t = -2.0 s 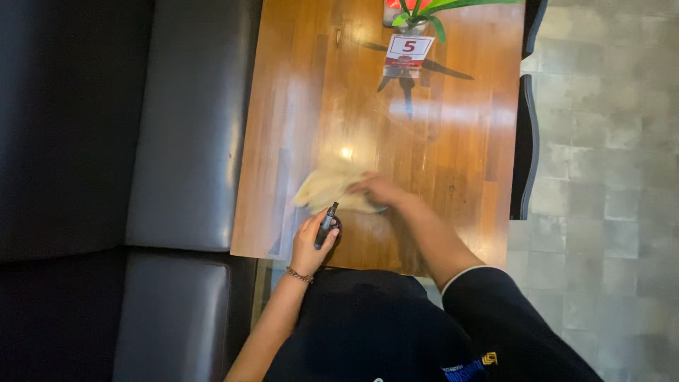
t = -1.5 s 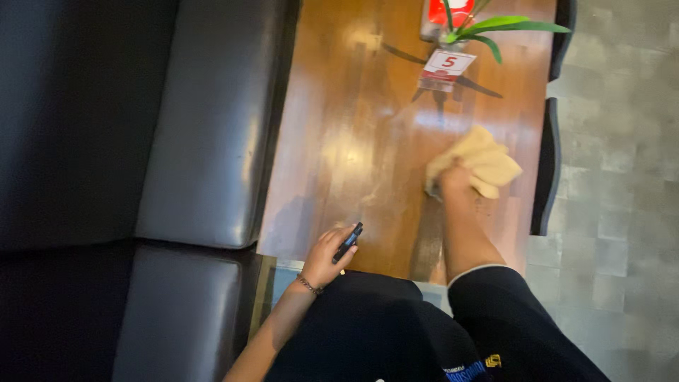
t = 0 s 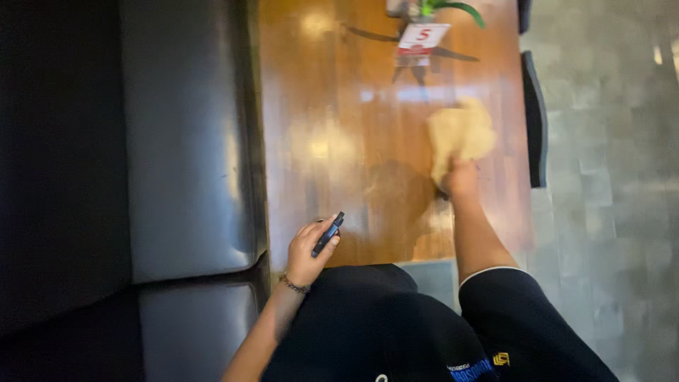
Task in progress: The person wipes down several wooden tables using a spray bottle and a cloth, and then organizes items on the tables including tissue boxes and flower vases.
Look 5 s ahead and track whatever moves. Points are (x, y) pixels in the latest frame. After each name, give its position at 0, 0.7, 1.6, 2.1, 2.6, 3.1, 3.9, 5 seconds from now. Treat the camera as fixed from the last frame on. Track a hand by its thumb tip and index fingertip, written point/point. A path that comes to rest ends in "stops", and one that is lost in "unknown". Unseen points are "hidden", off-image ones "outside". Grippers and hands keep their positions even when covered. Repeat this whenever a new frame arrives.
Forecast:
yellow cleaning cloth: (460, 136) (465, 186) (510, 111) (446, 222) (485, 176) (472, 157) (446, 222) outside
dark spray bottle: (328, 236) (428, 222) (492, 247) (506, 269) (560, 312) (573, 320) (602, 345) outside
left hand: (337, 237)/(333, 218) (438, 223)/(434, 205) (503, 247)/(487, 232) (515, 267)/(498, 254) (564, 309)/(544, 302) (582, 315)/(560, 312) (604, 345)/(584, 348) outside
right hand: (441, 169)/(443, 156) (473, 222)/(472, 206) (510, 152)/(508, 135) (489, 235)/(476, 234) (492, 209)/(488, 196) (494, 166)/(488, 156) (460, 235)/(448, 236) outside

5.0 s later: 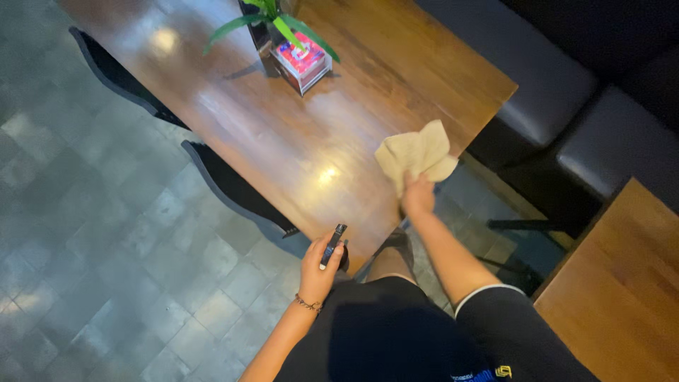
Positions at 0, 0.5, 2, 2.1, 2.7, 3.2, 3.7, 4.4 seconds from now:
yellow cleaning cloth: (416, 155) (393, 149) (388, 149) (386, 143) (354, 114) (480, 60) (341, 177) (318, 193)
dark spray bottle: (334, 248) (362, 195) (381, 165) (380, 163) (381, 165) (379, 165) (351, 212) (250, 335)
left hand: (341, 246)/(336, 233) (366, 192)/(358, 184) (389, 160)/(375, 154) (390, 159)/(373, 151) (391, 172)/(370, 160) (389, 170)/(375, 162) (360, 214)/(348, 208) (257, 332)/(252, 324)
right hand: (404, 185)/(407, 173) (414, 162)/(409, 155) (419, 166)/(398, 163) (420, 153)/(400, 150) (379, 134)/(371, 130) (467, 81)/(476, 76) (383, 204)/(364, 200) (332, 231)/(321, 215)

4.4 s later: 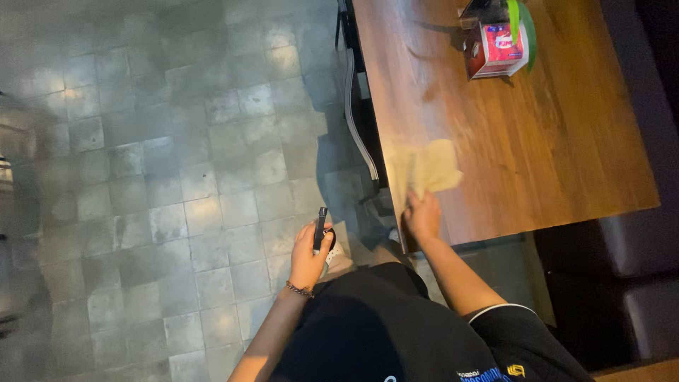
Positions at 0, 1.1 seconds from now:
yellow cleaning cloth: (426, 170) (463, 129)
dark spray bottle: (323, 232) (323, 87)
left hand: (330, 234)/(328, 225) (333, 92)/(333, 86)
right hand: (412, 209)/(415, 190) (422, 141)/(436, 130)

